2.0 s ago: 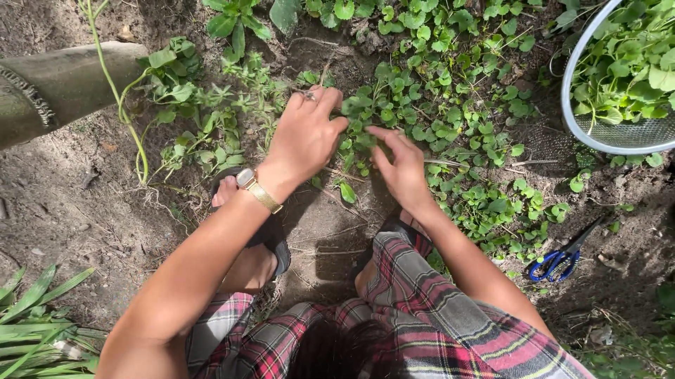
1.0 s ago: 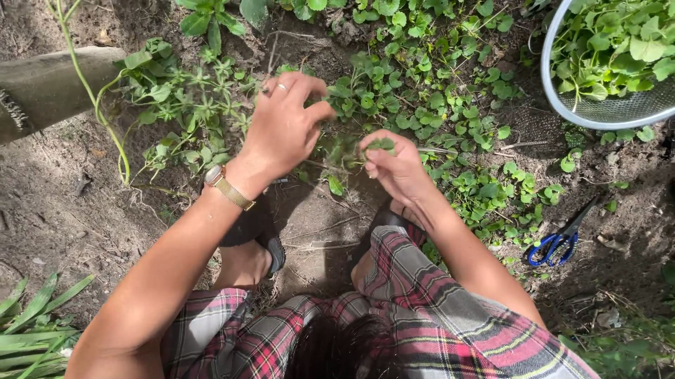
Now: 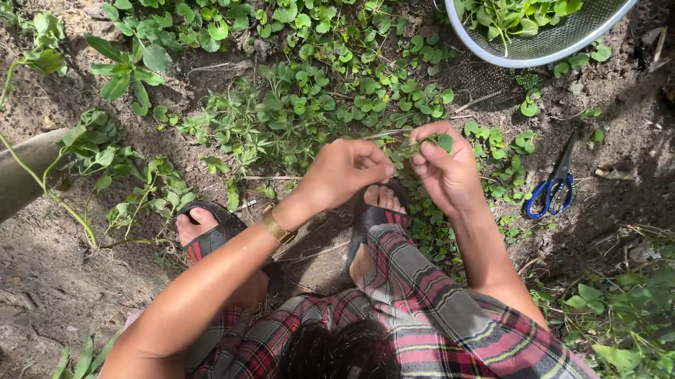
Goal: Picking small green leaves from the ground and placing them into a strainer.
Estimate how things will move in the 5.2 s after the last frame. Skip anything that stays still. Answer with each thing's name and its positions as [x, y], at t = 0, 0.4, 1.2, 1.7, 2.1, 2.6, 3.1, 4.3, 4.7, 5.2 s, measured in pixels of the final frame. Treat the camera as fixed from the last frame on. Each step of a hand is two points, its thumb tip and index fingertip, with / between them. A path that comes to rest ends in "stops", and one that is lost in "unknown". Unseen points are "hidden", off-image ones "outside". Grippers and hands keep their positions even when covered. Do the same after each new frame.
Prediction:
left hand: [388, 170]/[386, 167] [328, 189]/[329, 184] [340, 121]/[345, 105] [341, 118]/[337, 109] [340, 140]/[336, 137] [361, 149]/[346, 140] [365, 154]/[354, 150] [114, 58]/[130, 32] outside outside
right hand: [428, 142]/[427, 133] [550, 24]/[554, 8] [368, 135]/[369, 130] [356, 111]/[360, 101] [410, 138]/[405, 128] [375, 99]/[380, 83] [376, 99]/[380, 90] outside outside outside

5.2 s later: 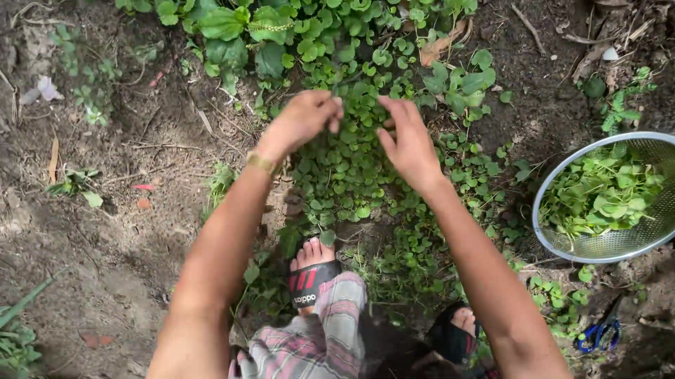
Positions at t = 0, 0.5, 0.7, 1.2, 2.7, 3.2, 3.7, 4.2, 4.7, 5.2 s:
bunch of round green leaves: hidden hidden hidden hidden [415, 116] [435, 147] [406, 114] [438, 153] [481, 205] [596, 257]
left hand: [331, 96]/[331, 109] [363, 114]/[373, 90] [329, 113]/[337, 105] [339, 119]/[341, 88] [391, 114]/[405, 91] [377, 111]/[404, 69] [394, 108]/[403, 96] [392, 113]/[411, 95] [458, 184]/[469, 181] [528, 195]/[528, 191]
right hand: [379, 130]/[380, 98] [469, 187]/[471, 177] [392, 155]/[394, 135] [348, 123]/[355, 100] [414, 123]/[423, 108] [415, 149]/[415, 143] [396, 124]/[417, 93] [438, 157]/[441, 152] [478, 201]/[477, 197] [597, 258]/[592, 251]

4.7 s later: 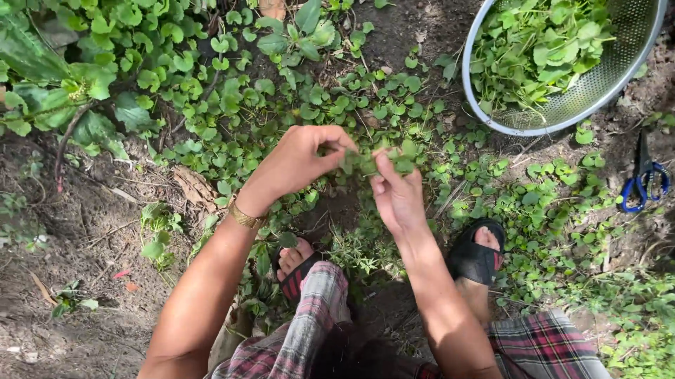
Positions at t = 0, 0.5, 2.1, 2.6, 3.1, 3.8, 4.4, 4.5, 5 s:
blue-handled scissors: [643, 176] [643, 176] [643, 176] [643, 176] [643, 176] [637, 169] [616, 183] [621, 194] [425, 143]
bunch of round green leaves: [384, 160] [513, 155] [629, 82] [622, 81] [619, 88] hidden hidden hidden hidden
weed with broad pointed leaves: [297, 36] [297, 36] [297, 36] [297, 36] [297, 36] [297, 36] [297, 36] [297, 36] outside
left hand: [343, 157]/[352, 148] [406, 133]/[406, 128] [624, 48]/[599, 57] unknown
right hand: [384, 156]/[384, 151] [514, 156]/[509, 150] [672, 63]/[673, 66] outside [635, 110]/[656, 90] [654, 173]/[668, 158] [611, 189]/[632, 175] [625, 202]/[628, 191] [425, 163]/[419, 139]

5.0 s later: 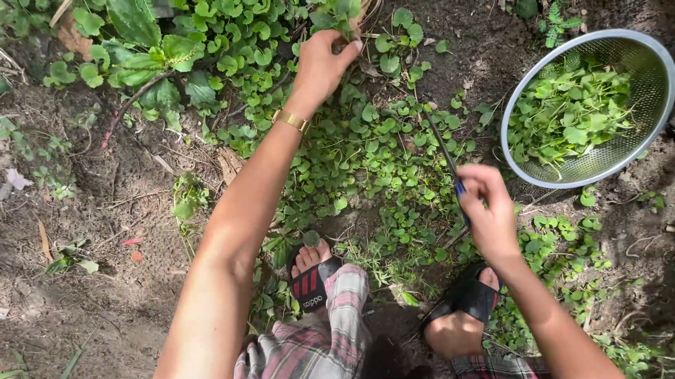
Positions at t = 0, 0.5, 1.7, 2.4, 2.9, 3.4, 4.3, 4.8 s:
blue-handled scissors: [457, 181] [417, 48] [319, 148] [360, 127] [339, 201] [334, 209] [273, 208] [254, 200]
weed with broad pointed leaves: [335, 15] [296, 18] [222, 93] [29, 143] stops
small weed sprig: hidden hidden hidden hidden [246, 167] [156, 150] hidden hidden
left hand: [359, 45]/[348, 38] [328, 37]/[328, 35] [264, 96]/[268, 90] [156, 142]/[157, 131] [247, 180]/[241, 168] [180, 159]/[181, 163] [211, 179]/[206, 179] [205, 177]/[200, 179]
right hand: [467, 196]/[465, 175] [420, 80]/[435, 67] [339, 141]/[326, 177] [369, 127]/[366, 154] [347, 206]/[355, 226] [341, 212]/[351, 234] [287, 205]/[288, 239] [261, 194]/[272, 225]

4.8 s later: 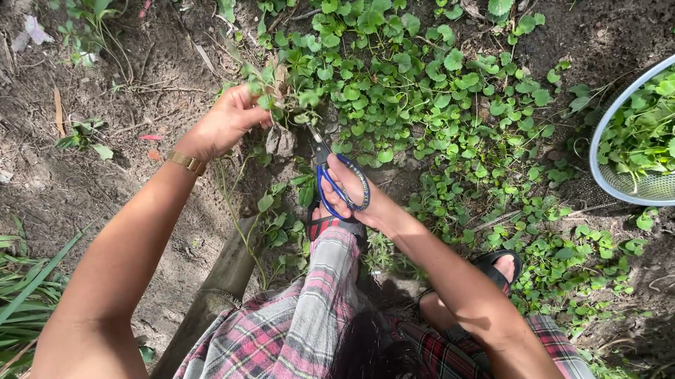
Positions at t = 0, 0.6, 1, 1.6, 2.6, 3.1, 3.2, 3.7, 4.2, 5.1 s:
blue-handled scissors: [328, 165] [392, 190] [400, 210] [332, 169] stops
weed tuft with dry brown leaf: [278, 116] [76, 126] stops
wilted leafy vine: [233, 116] [233, 116] [191, 125] [178, 117] stops
bunch of round green leaves: hidden hidden hidden hidden [342, 134] [374, 38] [373, 32] [448, 110] [408, 98] [397, 97]
left hand: [271, 114]/[265, 114] [196, 80]/[203, 67] [205, 147]/[206, 141] [315, 92]/[326, 84] [325, 79]/[333, 57] [361, 33]/[360, 17] [357, 32]/[354, 18] [350, 48]/[359, 31] [365, 123]/[370, 115] [354, 104]/[366, 79]
right hand: [333, 158]/[331, 193] [399, 190]/[396, 225] [387, 219]/[403, 227] [369, 112]/[367, 95] [351, 132]/[347, 129] [376, 45]/[372, 12] [376, 42]/[373, 22] [443, 107]/[444, 104] [404, 112]/[410, 91] [386, 110]/[394, 81]

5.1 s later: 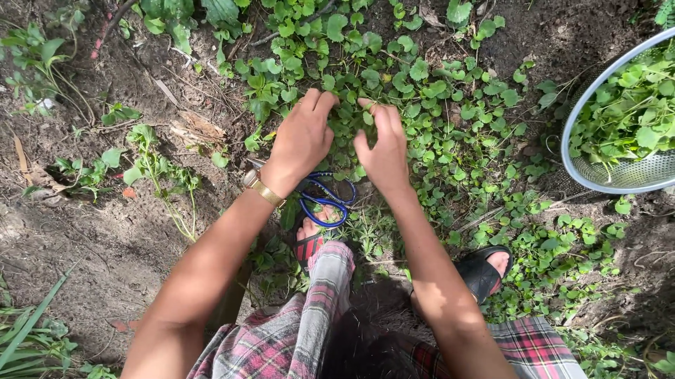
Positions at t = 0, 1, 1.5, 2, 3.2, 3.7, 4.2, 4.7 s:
bunch of round green leaves: [368, 116] [358, 151] [322, 123] [417, 164] hidden hidden hidden hidden
left hand: [326, 128]/[335, 103] [322, 132]/[325, 107] [316, 130]/[306, 106] [317, 116]/[320, 96] outside outside outside outside
right hand: [359, 130]/[363, 101] [364, 153]/[361, 143] [328, 137]/[322, 113] [417, 158]/[420, 155] outside outside outside outside

